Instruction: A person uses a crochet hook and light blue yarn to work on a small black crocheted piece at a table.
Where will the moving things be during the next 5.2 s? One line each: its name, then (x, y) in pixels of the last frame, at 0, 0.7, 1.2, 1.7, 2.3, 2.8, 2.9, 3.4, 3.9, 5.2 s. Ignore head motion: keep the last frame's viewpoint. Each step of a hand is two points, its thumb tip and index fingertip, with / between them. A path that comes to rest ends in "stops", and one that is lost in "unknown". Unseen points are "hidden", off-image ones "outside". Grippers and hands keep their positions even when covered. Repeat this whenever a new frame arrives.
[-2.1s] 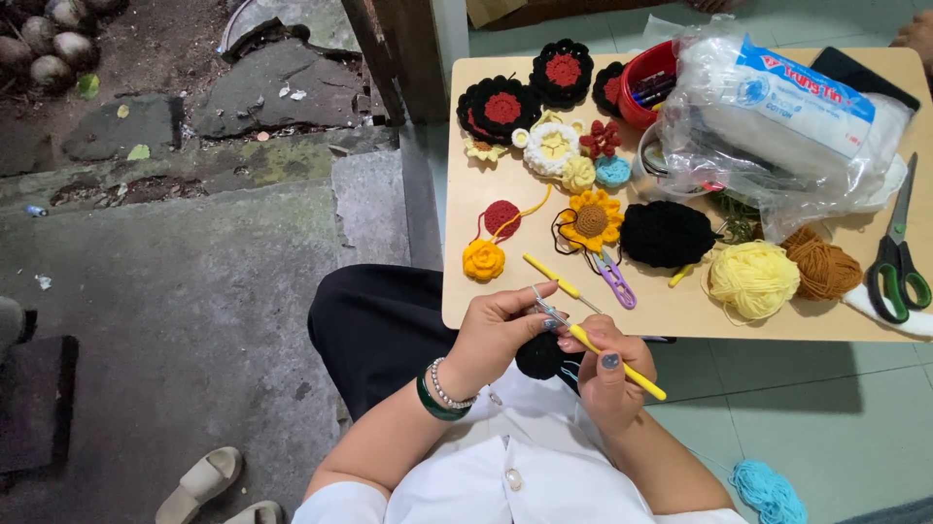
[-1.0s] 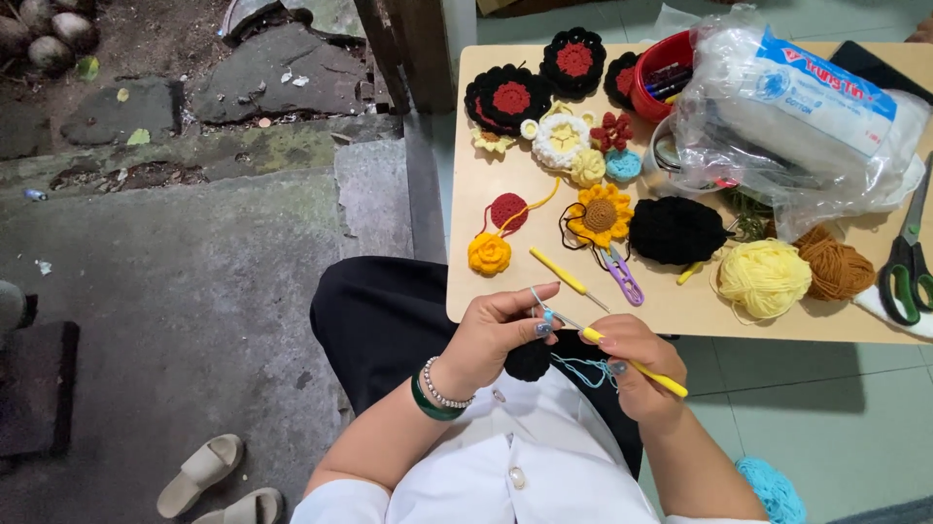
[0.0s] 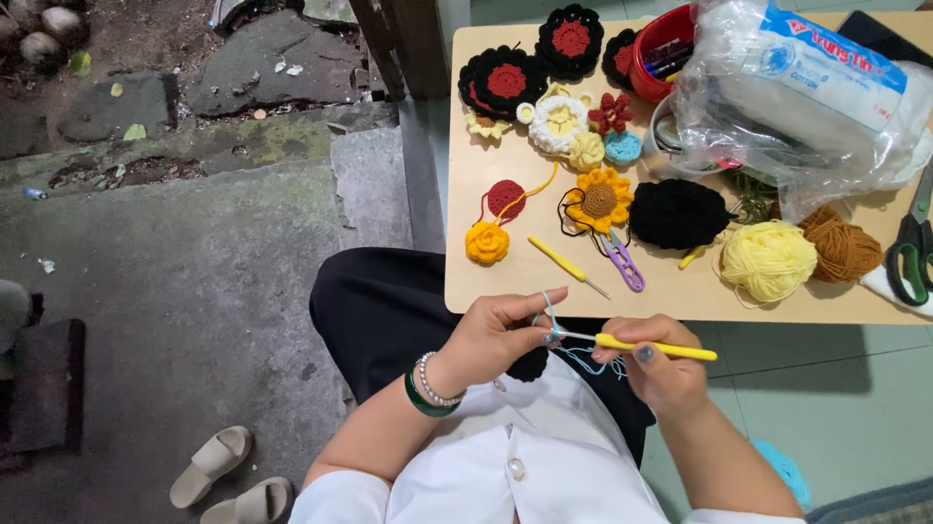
yellow-handled crochet hook: (646, 346) (620, 341) (629, 338) (622, 335) (651, 355) (636, 337) (626, 337) (610, 331) (639, 343) (658, 375)
small black crocheted piece with light blue yarn: (528, 362) (542, 350) (548, 340) (539, 349) (530, 364) (534, 358) (539, 350) (541, 336) (531, 365) (510, 376)
left hand: (551, 334)/(561, 294) (551, 320)/(542, 267) (548, 314)/(540, 273) (547, 317)/(536, 261) (548, 334)/(551, 276) (550, 330)/(550, 273) (545, 325)/(544, 270) (537, 309)/(523, 261) (549, 333)/(552, 272) (535, 354)/(568, 312)
right hand: (637, 350)/(614, 341) (617, 345)/(606, 326) (626, 337)/(607, 323) (628, 342)/(618, 324) (643, 358)/(627, 349) (638, 338)/(613, 332) (627, 336)/(603, 328) (614, 335)/(602, 318) (632, 348)/(622, 336) (646, 387)/(626, 374)

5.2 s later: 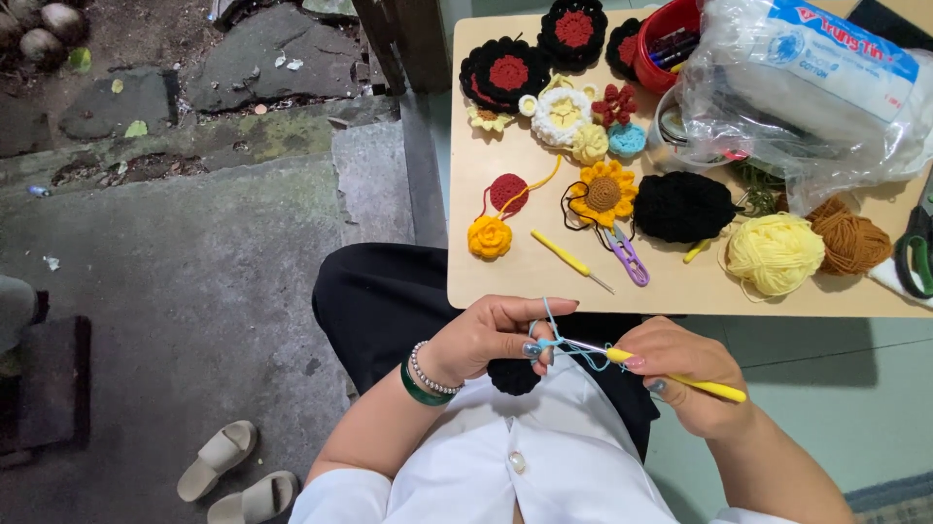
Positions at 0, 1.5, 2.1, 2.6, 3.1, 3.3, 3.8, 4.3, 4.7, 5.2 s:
yellow-handled crochet hook: (663, 371) (640, 345) (665, 360) (656, 343) (612, 326) (622, 327) (642, 325) (643, 327) (642, 323) (650, 324)
small black crocheted piece with light blue yarn: (513, 373) (537, 368) (521, 378) (523, 374) (542, 336) (541, 344) (526, 341) (521, 358) (519, 363) (517, 366)
left hand: (539, 350)/(571, 307) (558, 340)/(558, 269) (546, 355)/(565, 289) (552, 353)/(568, 288) (551, 310)/(538, 256) (553, 320)/(543, 257) (544, 347)/(559, 280) (539, 339)/(554, 276) (542, 337)/(555, 277) (542, 342)/(561, 283)
right hand: (651, 383)/(631, 370) (633, 350)/(625, 339) (656, 365)/(638, 359) (659, 345)/(635, 345) (609, 327)/(602, 313) (616, 328)/(609, 316) (615, 331)/(620, 326) stops

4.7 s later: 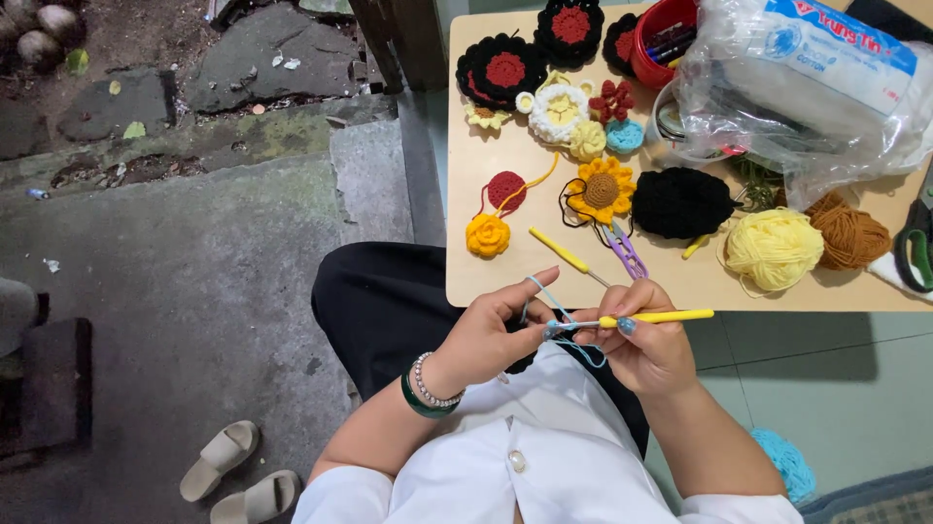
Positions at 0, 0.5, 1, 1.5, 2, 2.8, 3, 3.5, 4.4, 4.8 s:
yellow-handled crochet hook: (644, 317) (652, 318) (653, 325) (654, 328) (649, 353) (593, 379) (587, 382) (616, 390) (651, 367) (633, 326)
small black crocheted piece with light blue yarn: (520, 358) (518, 362) (517, 362) (517, 362) (517, 362) (538, 358) (520, 355) (516, 356) (518, 363) (533, 331)
left hand: (544, 332)/(556, 272) (544, 337)/(562, 278) (543, 336)/(560, 276) (541, 334)/(557, 274) (541, 333)/(558, 276) (555, 319)/(542, 255) (543, 317)/(552, 265) (545, 320)/(554, 269) (547, 334)/(567, 278) (547, 323)/(551, 262)
right hand: (619, 324)/(623, 321) (622, 328)/(626, 323) (613, 340)/(621, 332) (611, 340)/(619, 332) (606, 352)/(608, 346) (579, 349)/(576, 345) (567, 376)/(560, 361) (586, 372)/(583, 365) (617, 358)/(611, 357) (611, 324)/(611, 318)

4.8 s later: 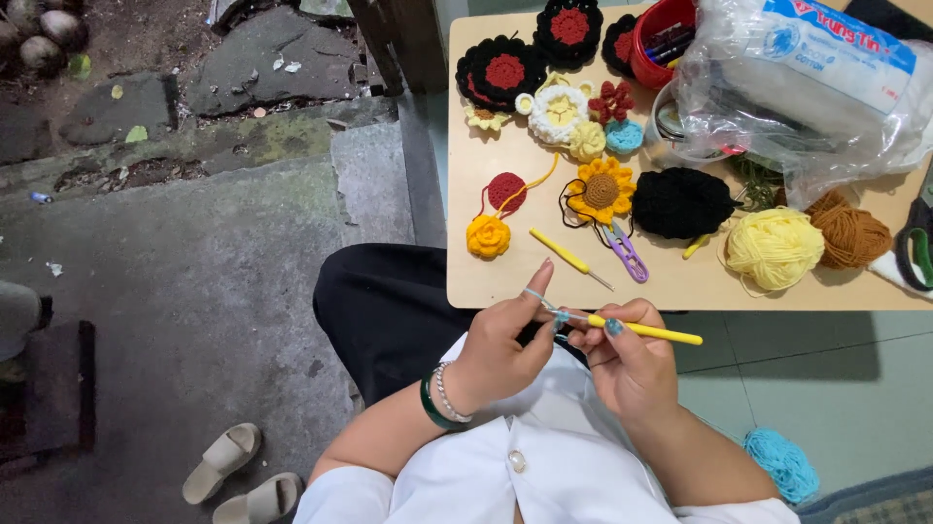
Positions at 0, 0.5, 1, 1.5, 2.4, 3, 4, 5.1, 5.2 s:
yellow-handled crochet hook: (633, 327) (626, 341) (652, 357) (663, 373) (625, 329) (627, 324) (638, 333) (614, 329) (618, 331)
small black crocheted piece with light blue yarn: (532, 333) (543, 355) (530, 371) (511, 377) (530, 342) (522, 334) stops
left hand: (547, 324)/(549, 264) (552, 327)/(531, 259) (550, 337)/(553, 267) (539, 352)/(565, 293) (550, 348)/(577, 285) (540, 344)/(558, 286) (538, 334)/(555, 272) (555, 333)/(544, 262) (553, 331)/(540, 258)
right hand: (610, 325)/(610, 320) (605, 341)/(607, 332) (622, 359)/(616, 351) (633, 373)/(616, 372) (609, 336)/(604, 328) (613, 332)/(610, 321) (612, 338)/(615, 333) (594, 335)/(596, 326) (594, 340)/(595, 331)

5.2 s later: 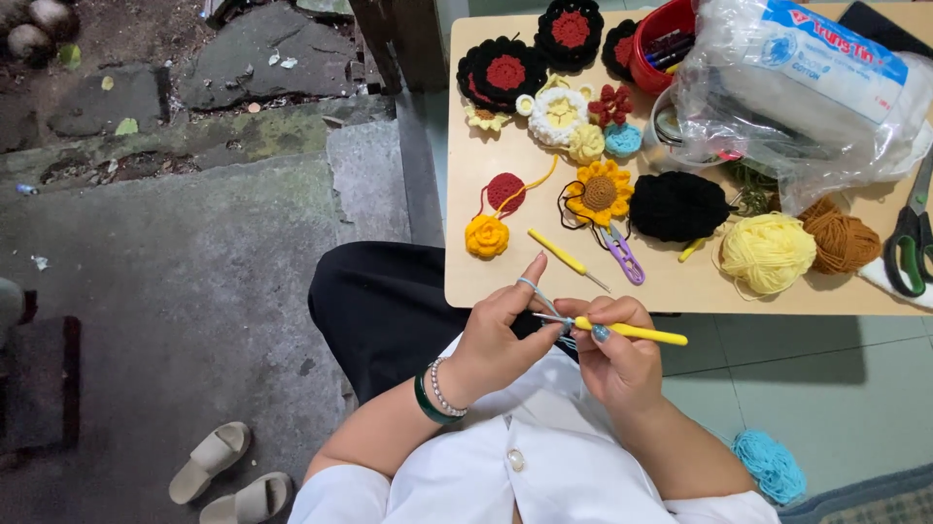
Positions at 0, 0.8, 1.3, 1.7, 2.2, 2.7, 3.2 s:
yellow-handled crochet hook: (620, 329) (595, 308) (622, 334) (641, 350) (657, 342) (618, 334) (617, 335)
small black crocheted piece with light blue yarn: (528, 327) (525, 306) (534, 346) (525, 352) (524, 363) (533, 330) (533, 343)
left hand: (556, 327)/(544, 254) (554, 295)/(502, 233) (556, 335)/(545, 254) (549, 340)/(549, 262) (548, 355)/(569, 285) (550, 325)/(546, 262) (550, 325)/(537, 258)
right hand: (595, 337)/(596, 328) (586, 313)/(590, 294) (601, 341)/(603, 333) (621, 354)/(614, 352) (638, 348)/(622, 348) (605, 330)/(592, 316) (598, 335)/(595, 322)

